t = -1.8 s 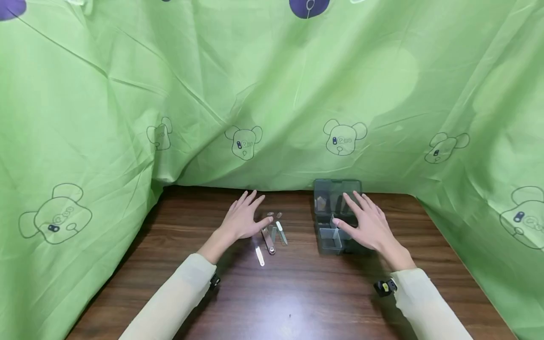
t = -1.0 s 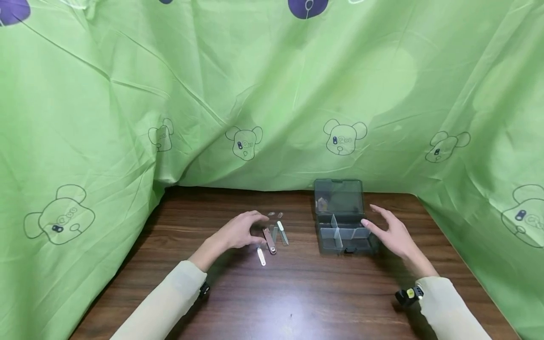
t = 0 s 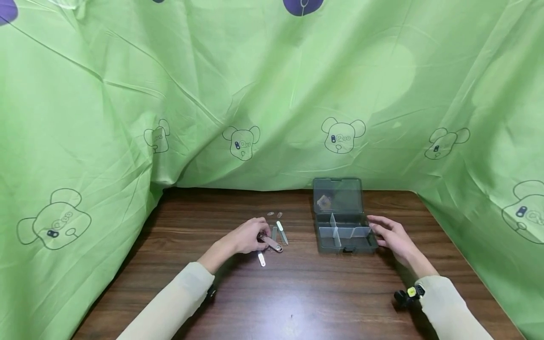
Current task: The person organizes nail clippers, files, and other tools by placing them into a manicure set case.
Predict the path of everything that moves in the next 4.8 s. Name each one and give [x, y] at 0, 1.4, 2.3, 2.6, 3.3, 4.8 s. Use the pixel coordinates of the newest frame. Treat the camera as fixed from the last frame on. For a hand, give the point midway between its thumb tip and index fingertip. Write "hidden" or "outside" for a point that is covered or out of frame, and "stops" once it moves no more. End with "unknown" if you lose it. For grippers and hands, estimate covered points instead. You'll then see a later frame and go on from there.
large rose-gold nail clipper: [272, 243] [321, 228] [364, 236] [365, 239] [359, 247] [359, 247]
left hand: [267, 244] [318, 232] [360, 239] [361, 242] [355, 238] [263, 247]

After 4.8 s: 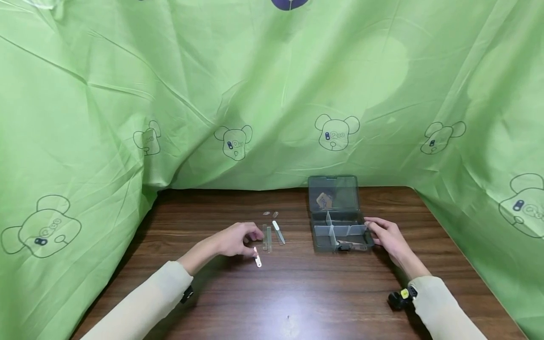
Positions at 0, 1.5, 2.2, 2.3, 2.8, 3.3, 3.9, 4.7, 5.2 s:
small silver nail clipper: [257, 257] [270, 257] [312, 236] [318, 233] [343, 229] [351, 232] [345, 241] stops
left hand: [258, 248] [268, 259] [310, 240] [317, 236] [342, 232] [349, 233] [347, 231] [293, 217] [278, 222]

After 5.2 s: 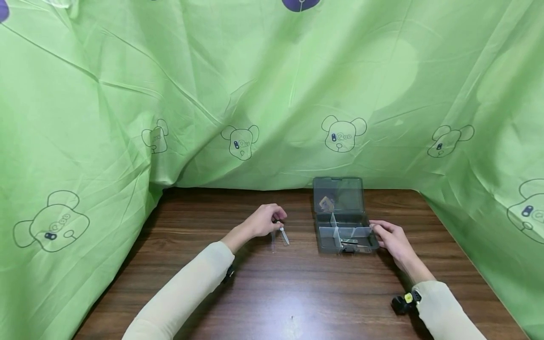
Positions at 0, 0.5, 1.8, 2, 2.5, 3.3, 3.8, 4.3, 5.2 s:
white-handled manicure tool: [283, 231] [281, 229] [290, 221] [297, 218] [319, 215] [337, 215] [343, 216] [346, 219] [345, 232]
left hand: [283, 222] [281, 227] [286, 224] [294, 220] [316, 217] [334, 217] [340, 220] [344, 221] [325, 213]

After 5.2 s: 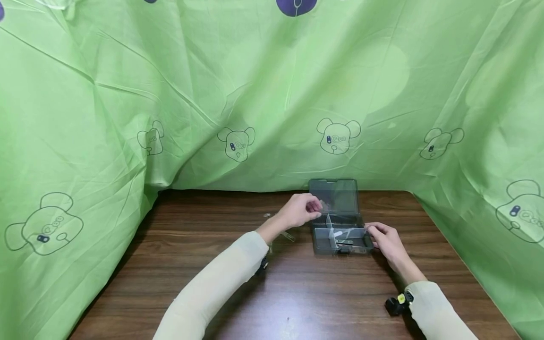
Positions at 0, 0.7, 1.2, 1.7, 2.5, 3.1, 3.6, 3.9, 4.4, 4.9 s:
clear glass nail file: [287, 235] [287, 235] [285, 234] [285, 235] [295, 228] [326, 217] [345, 212] [348, 213] [351, 216] [350, 226]
left hand: [320, 214] [281, 221] [281, 233] [280, 236] [289, 230] [317, 219] [338, 216] [342, 216] [345, 220] [344, 220]

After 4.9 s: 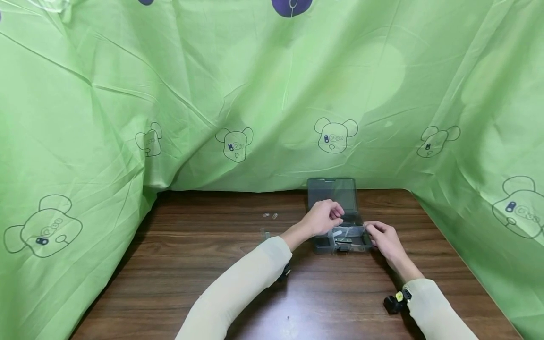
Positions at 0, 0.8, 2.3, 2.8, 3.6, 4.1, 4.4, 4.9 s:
clear glass nail file: [268, 235] [268, 235] [272, 248] [271, 247] [272, 240] [277, 233] [289, 223] [316, 214]
left hand: [342, 219] [291, 223] [271, 242] [268, 247] [264, 241] [271, 234] [283, 226] [307, 218]

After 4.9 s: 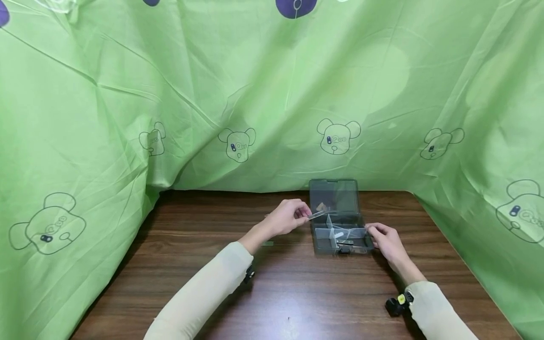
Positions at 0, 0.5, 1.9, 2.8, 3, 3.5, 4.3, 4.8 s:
clear glass nail file: [318, 215] [330, 210] [353, 216] [347, 227] hidden hidden hidden hidden
left hand: [308, 219] [324, 214] [347, 220] [329, 217] [311, 216] [279, 223] [260, 241] [258, 244]

